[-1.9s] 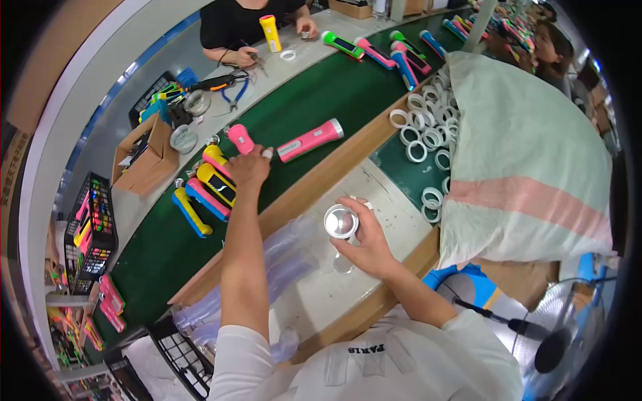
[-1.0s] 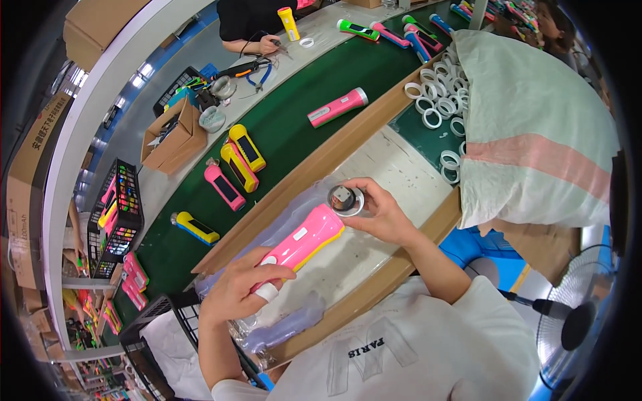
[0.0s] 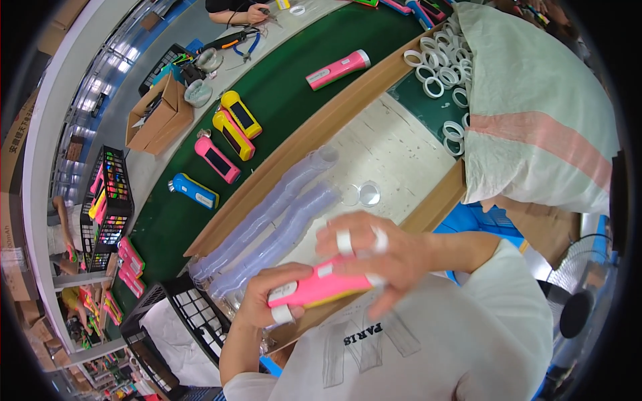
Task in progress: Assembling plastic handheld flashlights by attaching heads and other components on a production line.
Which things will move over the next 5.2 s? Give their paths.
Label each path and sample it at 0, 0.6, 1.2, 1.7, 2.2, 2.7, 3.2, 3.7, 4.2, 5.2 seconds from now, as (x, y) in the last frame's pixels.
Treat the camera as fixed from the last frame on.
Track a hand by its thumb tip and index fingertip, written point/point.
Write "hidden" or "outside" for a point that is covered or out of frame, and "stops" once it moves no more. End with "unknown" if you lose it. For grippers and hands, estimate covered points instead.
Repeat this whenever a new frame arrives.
pink and yellow flashlight: (323, 284) (375, 225) (351, 200) (362, 218) (356, 230) (369, 192) (350, 54) stops
pink and yellow flashlight: (233, 134) (233, 134) (233, 134) (233, 134) (233, 134) (233, 134) (233, 134) (233, 134) (233, 134) (250, 102)
white plastic head ring: (375, 273) (432, 189) (368, 174) (367, 170) (373, 190) (373, 145) (315, 44) stops
white plastic head ring: hidden hidden hidden hidden hidden hidden (453, 133) (398, 142) (384, 150) (365, 167)
left hand: (308, 308)/(312, 273) (327, 307)/(331, 268) (333, 244)/(340, 214) (328, 238)/(351, 228) (372, 260)/(355, 234) (358, 224)/(361, 211) (359, 165)/(348, 138) (353, 200)/(361, 190) (350, 203)/(354, 198) (257, 126)/(250, 111)
right hand: (361, 312)/(335, 272) (384, 263)/(360, 236) (354, 161)/(342, 183) (363, 167)/(342, 164) (378, 197)/(378, 184) (375, 147)/(359, 151) (446, 140)/(458, 136) (398, 157)/(404, 145) (382, 172)/(386, 141) (366, 194)/(362, 147)

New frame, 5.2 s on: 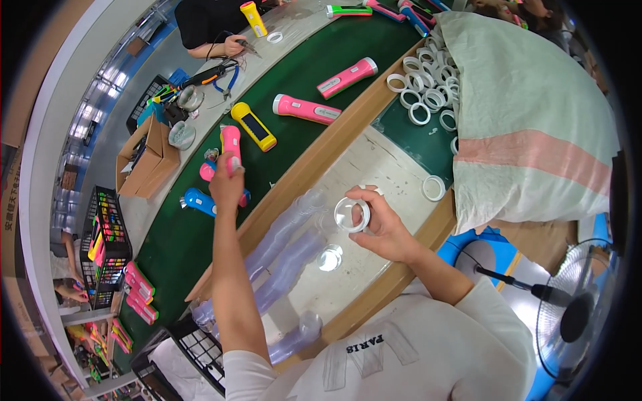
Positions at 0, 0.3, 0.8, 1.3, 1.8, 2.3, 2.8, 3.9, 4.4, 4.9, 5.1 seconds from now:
pink and yellow flashlight: (232, 150) (237, 218) (297, 261) (300, 270) (335, 307) (337, 302) (342, 254) (337, 262) (321, 307) (320, 267) (325, 259)
white plastic head ring: (352, 215) (350, 205) (352, 211) (361, 229) (379, 277) (381, 266) hidden (342, 220) (356, 247) (323, 211) (325, 218)
left hand: (242, 169)/(234, 153) (222, 253)/(220, 227) (264, 306)/(269, 273) (278, 323)/(293, 297) (314, 331)/(320, 291) (326, 316)/(318, 280) (320, 291)/(327, 259) (342, 288)/(316, 262) (316, 342)/(315, 298) (300, 289)/(322, 263) (336, 281)/(326, 261)
right hand: (354, 239)/(348, 195) (354, 230)/(348, 188) (358, 243)/(352, 201) (372, 257)/(359, 230) (359, 316)/(344, 284) (362, 271)/(340, 257) (358, 227)/(346, 235) (334, 225)/(320, 218) (351, 295)/(323, 287) (333, 201)/(306, 207) (320, 218)/(311, 215)

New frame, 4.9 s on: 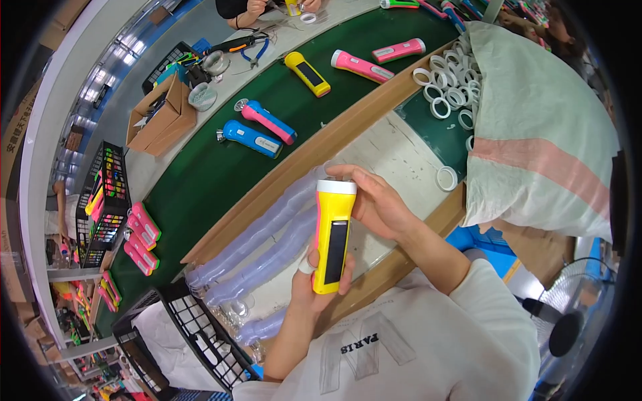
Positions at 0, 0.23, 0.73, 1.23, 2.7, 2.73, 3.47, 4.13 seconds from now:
pink and yellow flashlight: (332, 237) (338, 228) (360, 270) (348, 259) (360, 248) (358, 244) (263, 143) (263, 143)
white plastic head ring: (336, 187) (337, 193) (356, 217) (349, 208) (365, 210) (363, 206) (250, 117) (250, 117)
white plastic head ring: (446, 178) (446, 178) (446, 178) (446, 178) (446, 178) (446, 178) (433, 177) (400, 163)
left hand: (312, 254)/(336, 231) (346, 253)/(337, 233) (358, 300)/(371, 276) (338, 271)/(349, 249) (366, 271)/(353, 246) (364, 271)/(352, 246) (341, 198)/(348, 184) (387, 133)/(387, 133)
right hand: (357, 166)/(328, 171) (342, 182)/(332, 180) (367, 219)/(362, 215) (363, 190)/(345, 193) (368, 214)/(361, 198) (368, 206)/(358, 192) (424, 181)/(432, 162) (394, 166)/(401, 150)

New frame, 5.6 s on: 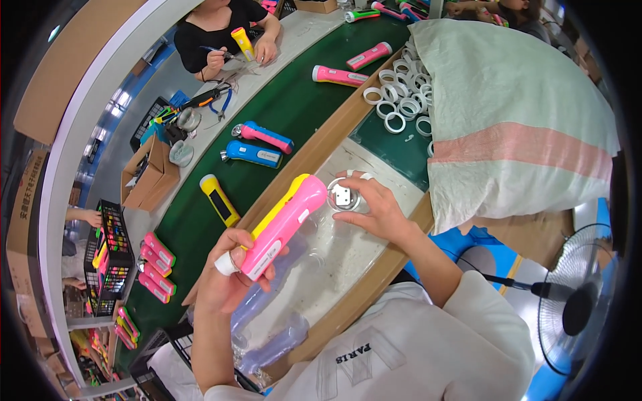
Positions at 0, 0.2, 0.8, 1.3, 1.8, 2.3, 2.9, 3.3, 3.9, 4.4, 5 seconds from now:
pink and yellow flashlight: (282, 226) (271, 244) (308, 299) (330, 246) (341, 239) (334, 253) (337, 271) (320, 269) (325, 272) (326, 270) (212, 212)
white plastic head ring: (344, 196) (339, 215) hidden hidden hidden (315, 221) (309, 256) (288, 238) (283, 244) (298, 252) (212, 186)
clear plastic lens: hidden hidden hidden hidden hidden hidden (335, 241) (325, 239) (313, 236) (323, 244) hidden
left hand: (236, 249)/(250, 240) (239, 280)/(246, 249) (287, 313)/(297, 284) (304, 287)/(323, 260) (333, 268)/(332, 242) (335, 278)/(334, 255) (346, 299)/(341, 274) (318, 291)/(342, 270) (344, 291)/(340, 273) (346, 285)/(329, 277) (216, 214)/(202, 205)
right hand: (337, 219)/(342, 181) (335, 238)/(331, 198) (336, 287)/(317, 266) (331, 203)/(321, 225) (357, 195)/(345, 204) (330, 203)/(320, 198) (337, 249)/(334, 239) (328, 216)/(311, 214) (310, 235)/(301, 229) (315, 253)/(322, 243) (380, 139)/(387, 122)

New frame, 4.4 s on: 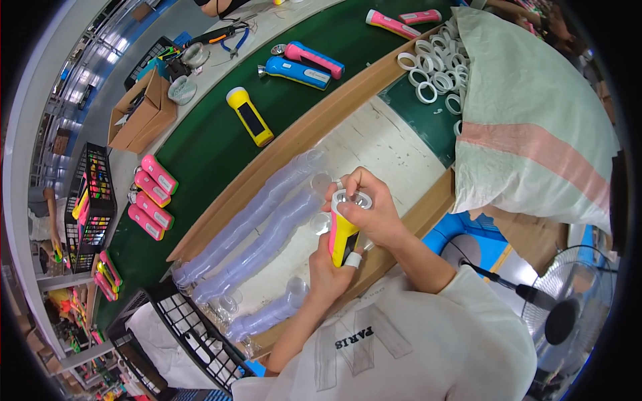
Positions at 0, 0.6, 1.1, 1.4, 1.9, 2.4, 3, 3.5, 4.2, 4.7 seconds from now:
pink and yellow flashlight: (344, 231) (216, 142) (206, 154) stops
blue and pink flashlight: (315, 59) (315, 59) (324, 47) (286, 70) (266, 110) (266, 110) (262, 102) (317, 187) (318, 189) (316, 194)
blue and yellow flashlight: (297, 73) (297, 73) (305, 51) (267, 81) (260, 102) stops
white plastic head ring: (351, 202) (232, 103) (215, 107) stops
white plastic head ring: hidden hidden hidden (398, 103) (370, 137) (369, 151) (365, 148) (359, 155) (355, 158) (354, 168)
clear plastic lens: hidden hidden hidden hidden hidden (347, 165) (366, 148) (361, 154) hidden hidden
left hand: (362, 250)/(344, 238) (218, 154)/(203, 142) (337, 65)/(325, 61) (287, 107)/(288, 99) (335, 180)/(347, 160) (359, 178)/(356, 156) (255, 122)/(247, 105) (288, 230)/(287, 181) (300, 230)/(294, 194) (298, 242)/(303, 206)
right hand: (341, 208)/(351, 198) (408, 104)/(418, 89) (399, 103)/(398, 90) (391, 107)/(395, 86) (384, 120)/(371, 133) (387, 132)/(373, 146) (381, 133)/(366, 144) (377, 135)/(354, 145) (376, 137)/(349, 142) (367, 144)/(343, 155)

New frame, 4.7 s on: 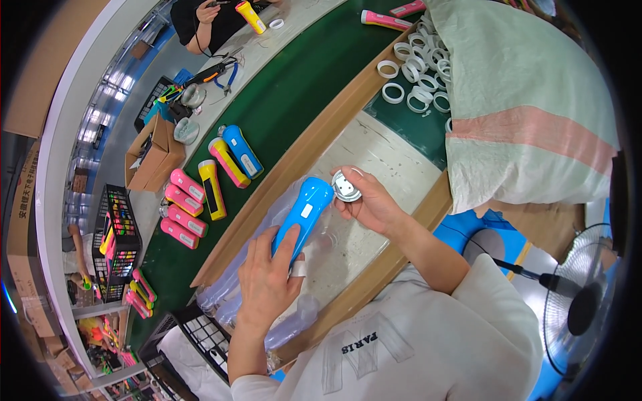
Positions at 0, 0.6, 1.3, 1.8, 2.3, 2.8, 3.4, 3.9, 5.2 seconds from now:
blue and pink flashlight: (303, 218) (323, 239) (329, 233) (324, 242) (316, 245) (320, 241) (218, 167) stops
blue and yellow flashlight: (242, 151) (242, 151) (242, 151) (242, 151) (242, 151) (242, 151) (242, 151) (242, 151) (263, 205)
white plastic head ring: (347, 185) (349, 190) (352, 197) (328, 192) (319, 204) (324, 212) (224, 139) stops
white plastic head ring: (393, 93) (393, 93) (393, 93) (393, 93) (393, 93) (393, 93) (397, 92) (348, 149) (326, 173)
clear plastic lens: hidden hidden hidden hidden (318, 199) (327, 209) hidden hidden hidden
clear plastic lens: hidden hidden hidden hidden hidden hidden hidden (305, 185) (326, 173)
left hand: (297, 260)/(295, 228) (317, 277)/(319, 251) (326, 261)/(323, 236) (298, 253)/(336, 242) (339, 270)/(337, 249) (345, 264)/(322, 242) (290, 199)/(284, 179) (295, 193)/(298, 184) (261, 262)/(266, 241)
right hand: (352, 162)/(333, 175) (347, 204)/(323, 202) (340, 176)/(329, 196) (337, 179)/(317, 181) (323, 198)/(309, 192) (321, 215)/(324, 204) (391, 100)/(399, 95) (350, 158)/(352, 146) (341, 158)/(316, 162)

